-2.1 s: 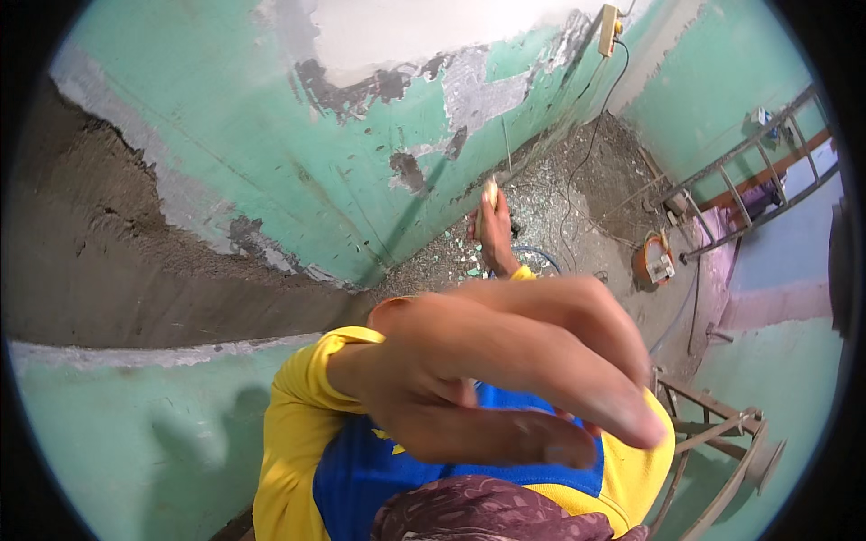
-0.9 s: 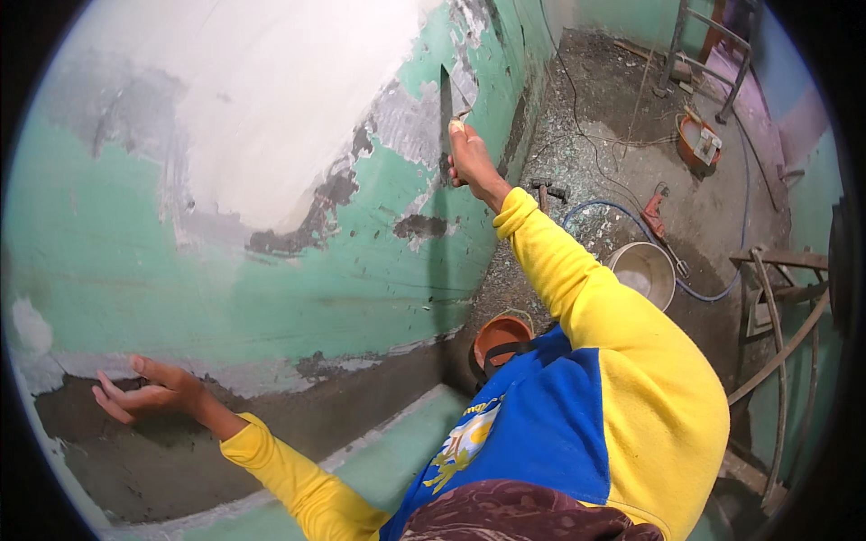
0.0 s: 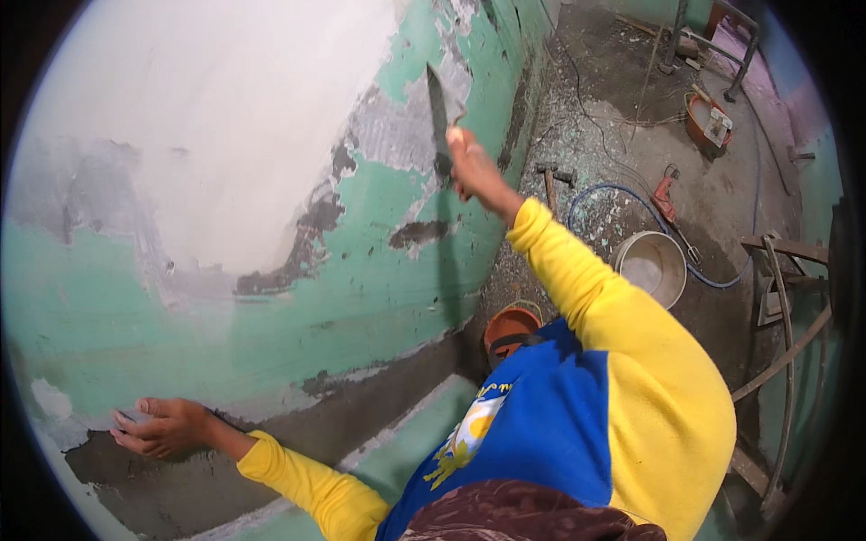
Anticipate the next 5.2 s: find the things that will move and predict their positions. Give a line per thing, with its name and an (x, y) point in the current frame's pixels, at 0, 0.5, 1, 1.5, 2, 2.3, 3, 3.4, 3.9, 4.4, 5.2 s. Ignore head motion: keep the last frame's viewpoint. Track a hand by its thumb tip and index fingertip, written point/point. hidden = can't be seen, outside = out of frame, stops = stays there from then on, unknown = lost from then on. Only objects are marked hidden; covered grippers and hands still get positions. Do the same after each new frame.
pointed metal trowel with wooden handle: (457, 116) (452, 121) (470, 73) (448, 142) (471, 78) (471, 85) (468, 88) (463, 119) (439, 144) (434, 145) (438, 114)
right hand: (451, 143)/(453, 142) (449, 135)/(449, 141) (464, 91)/(461, 100) (443, 171)/(443, 175) (469, 89)/(466, 99) (466, 103)/(463, 117) (465, 104)/(462, 110) (456, 141)/(456, 149) (434, 175)/(439, 172) (430, 176)/(434, 174) (432, 140)/(438, 142)

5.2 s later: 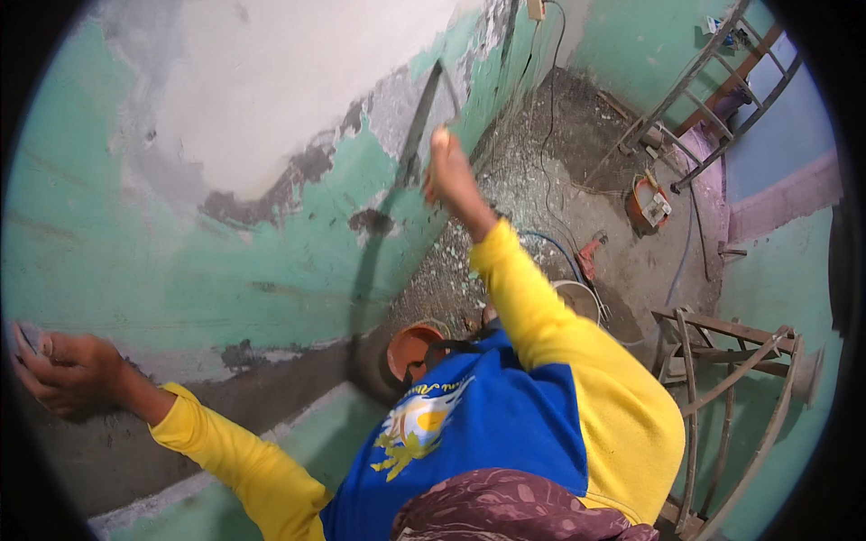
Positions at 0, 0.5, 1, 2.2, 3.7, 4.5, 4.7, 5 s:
pointed metal trowel with wooden handle: (449, 115) (449, 123) (481, 83) (466, 100) (445, 119) (458, 104) stops
right hand: (438, 135)/(433, 140) (439, 147)/(433, 150) (465, 101)/(459, 104) (458, 115)/(452, 124) (426, 147)/(424, 150) (440, 128)/(437, 132) (447, 123)/(444, 127) (452, 119)/(451, 123)

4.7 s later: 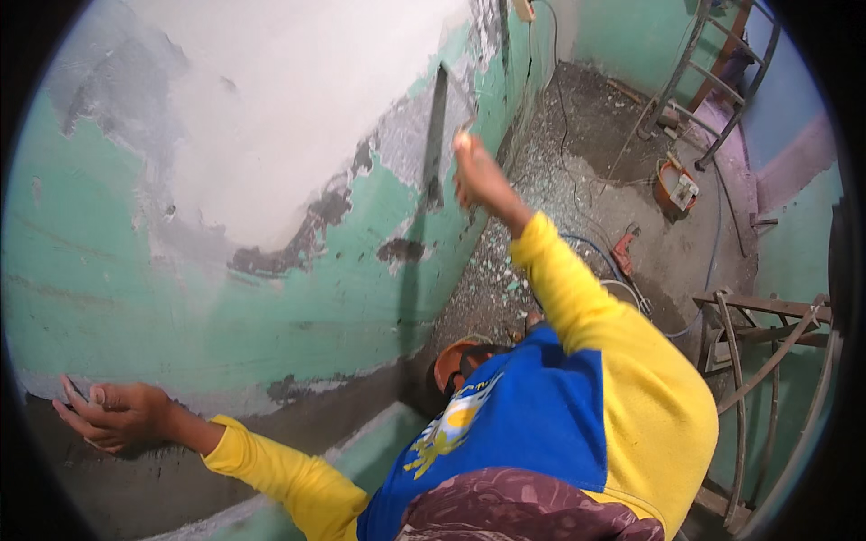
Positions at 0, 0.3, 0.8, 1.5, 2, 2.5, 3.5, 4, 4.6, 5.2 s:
pointed metal trowel with wooden handle: (467, 118) (466, 120) (467, 111) (466, 121) (474, 104) (446, 138) (450, 133) (439, 145) (434, 161) (447, 132)
right hand: (453, 145)/(452, 149) (457, 141)/(458, 143) (462, 128)/(459, 130) (457, 142)/(457, 143) (466, 121)/(464, 126) (430, 169)/(434, 166) (430, 172)/(434, 176) (424, 177)/(431, 177) (421, 188)/(428, 190) (429, 164)/(434, 168)

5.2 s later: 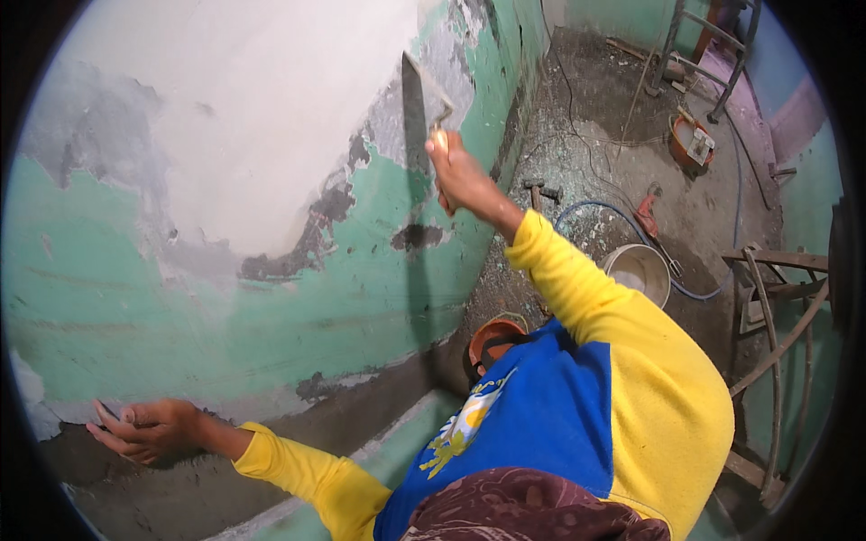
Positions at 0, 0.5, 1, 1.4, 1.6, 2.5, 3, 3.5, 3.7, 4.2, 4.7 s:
pointed metal trowel with wooden handle: (442, 112) (436, 130) (454, 97) (445, 113) (451, 87) (459, 73) (448, 103) (466, 51) (456, 70) (470, 39) (463, 67)
right hand: (428, 146)/(436, 150) (425, 156)/(435, 156) (445, 131)/(450, 133) (436, 135)/(444, 133) (442, 119)/(448, 121) (447, 106)/(452, 108) (442, 121)/(448, 122) (455, 74)/(458, 78) (448, 90)/(452, 94) (455, 62)/(457, 69) (456, 71)/(458, 75)

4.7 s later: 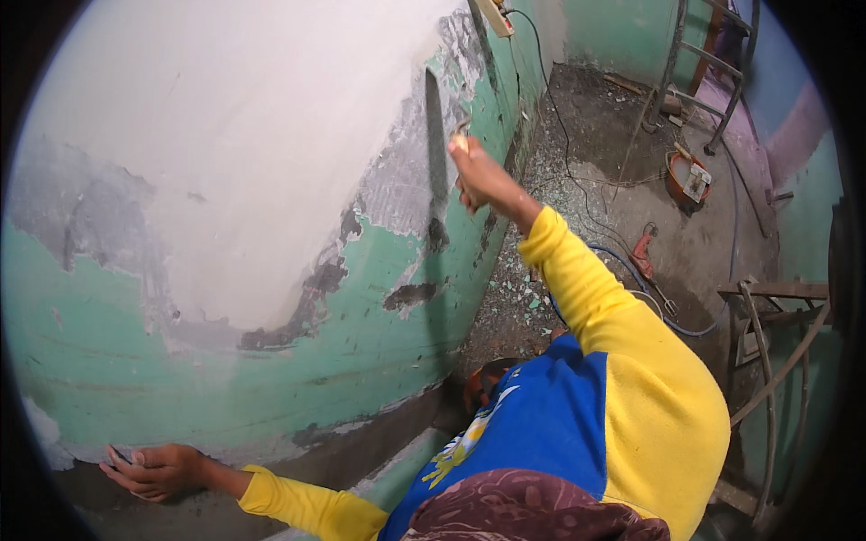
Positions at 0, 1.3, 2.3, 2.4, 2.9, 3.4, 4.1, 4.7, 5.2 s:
pointed metal trowel with wooden handle: (460, 123) (455, 109) (450, 140) (455, 131) (460, 111) (454, 140) (462, 141) (469, 137) (480, 116)
left hand: (134, 455)/(107, 448) (132, 451)/(109, 445) (123, 442)/(104, 445) (121, 440)/(102, 443) (125, 447)/(106, 447) (124, 442)/(104, 444) stops
right hand: (452, 129)/(456, 130) (444, 129)/(447, 132) (441, 163)/(445, 167) (448, 149)/(454, 152) (443, 135)/(449, 144) (444, 150)/(450, 153) (454, 156)/(455, 163) (456, 154)/(458, 160) (461, 137)/(464, 143)

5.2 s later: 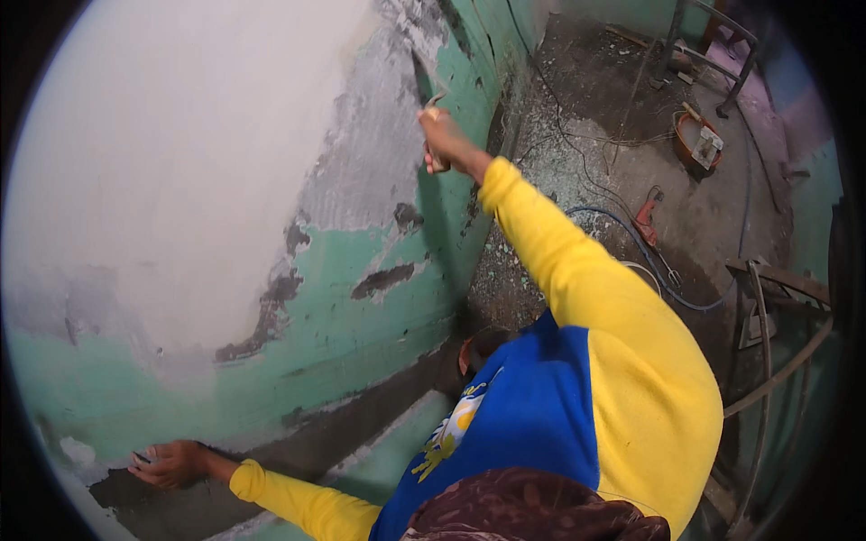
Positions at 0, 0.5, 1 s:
pointed metal trowel with wooden handle: (434, 97) (413, 112) (435, 78)
right hand: (413, 125)/(422, 128) (393, 129)/(403, 133) (416, 93)/(420, 102)

